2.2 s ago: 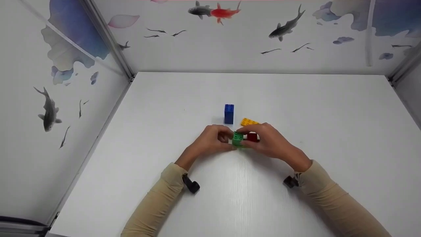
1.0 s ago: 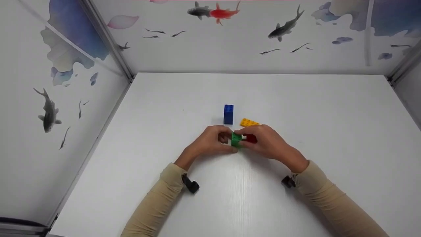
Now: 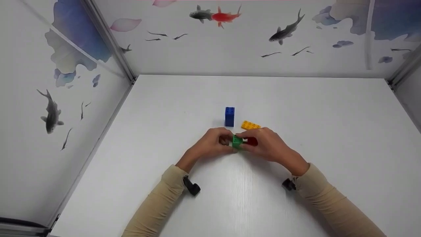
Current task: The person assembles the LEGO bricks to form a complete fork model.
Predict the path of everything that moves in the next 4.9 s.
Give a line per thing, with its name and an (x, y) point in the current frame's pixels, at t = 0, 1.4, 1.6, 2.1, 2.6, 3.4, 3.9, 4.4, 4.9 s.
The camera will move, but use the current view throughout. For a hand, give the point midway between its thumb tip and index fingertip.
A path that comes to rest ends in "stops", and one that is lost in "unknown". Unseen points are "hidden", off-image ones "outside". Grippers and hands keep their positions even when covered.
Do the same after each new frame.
green square LEGO brick: (237, 142) (238, 141) (238, 141) (238, 141) (238, 141) (235, 133) (232, 127) (229, 122) (229, 122)
lime LEGO plate with red and green bricks: (252, 144) (252, 144) (252, 144) (252, 144) (253, 145) (249, 137) (247, 131) (245, 124) (245, 124)
flat yellow LEGO plate: (251, 126) (251, 126) (251, 126) (251, 126) (251, 126) (251, 126) (251, 126) (254, 131) (253, 135)
left hand: (239, 147) (239, 147) (239, 148) (239, 147) (239, 147) (235, 138) (234, 133) (232, 128) (233, 128)
right hand: (241, 143) (246, 143) (251, 144) (264, 148) (269, 149) (270, 143) (267, 134) (260, 131) (264, 139)

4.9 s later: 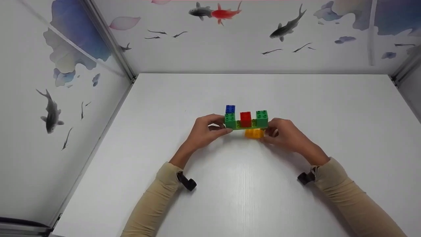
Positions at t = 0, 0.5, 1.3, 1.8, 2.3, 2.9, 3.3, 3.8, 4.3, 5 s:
green square LEGO brick: (230, 120) (232, 120) (236, 126) (237, 133) (236, 135) (236, 140) stops
lime LEGO plate with red and green bricks: (246, 122) (248, 123) (251, 130) (253, 137) (251, 140) (251, 145) stops
flat yellow LEGO plate: (255, 134) (249, 148) stops
left hand: (233, 126) (236, 127) (238, 132) (238, 138) (236, 141) (236, 146) stops
right hand: (265, 137) (259, 150) (270, 136) (272, 142) (270, 145) (270, 151) stops

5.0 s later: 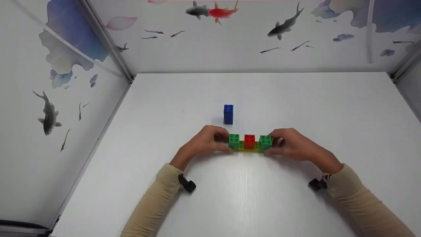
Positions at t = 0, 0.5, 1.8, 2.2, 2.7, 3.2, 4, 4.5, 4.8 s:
green square LEGO brick: (234, 140) (234, 140) (234, 140) (234, 140) (235, 139) (235, 134) (242, 115) (242, 114) (244, 110)
lime LEGO plate with red and green bricks: (249, 144) (249, 144) (249, 144) (249, 144) (250, 143) (250, 138) (257, 121) (257, 120) (259, 117)
flat yellow LEGO plate: (248, 151) (248, 151) (248, 151) (248, 151) (249, 150) (250, 145) (255, 127) (255, 126) (256, 124)
left hand: (234, 148) (235, 148) (235, 147) (236, 146) (236, 146) (235, 140) (228, 112) (230, 113) (231, 116)
right hand: (269, 149) (268, 150) (269, 150) (268, 149) (269, 148) (270, 144) (276, 129) (277, 128) (278, 126)

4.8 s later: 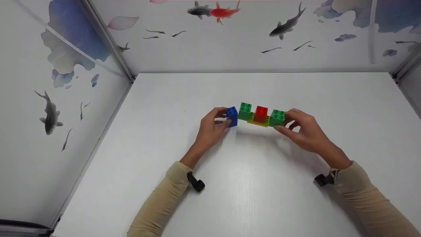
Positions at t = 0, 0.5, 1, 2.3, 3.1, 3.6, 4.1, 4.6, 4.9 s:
green square LEGO brick: (245, 110) (248, 105) (242, 112) (240, 116) stops
tall blue LEGO brick: (232, 117) (243, 124) (254, 135) stops
left hand: (233, 116) (243, 124) (252, 131) (240, 121) (239, 123) stops

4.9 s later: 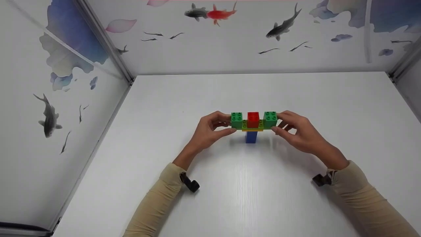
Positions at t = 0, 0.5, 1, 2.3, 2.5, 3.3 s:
green square LEGO brick: (237, 119) (236, 119) (236, 119) (239, 112) (240, 113) (244, 111)
flat yellow LEGO plate: (253, 130) (252, 130) (253, 130) (255, 124) (254, 125) (257, 122)
left hand: (237, 126) (236, 126) (236, 125) (237, 116) (238, 115) (243, 113)
right hand: (273, 125) (273, 126) (273, 127) (277, 116) stops

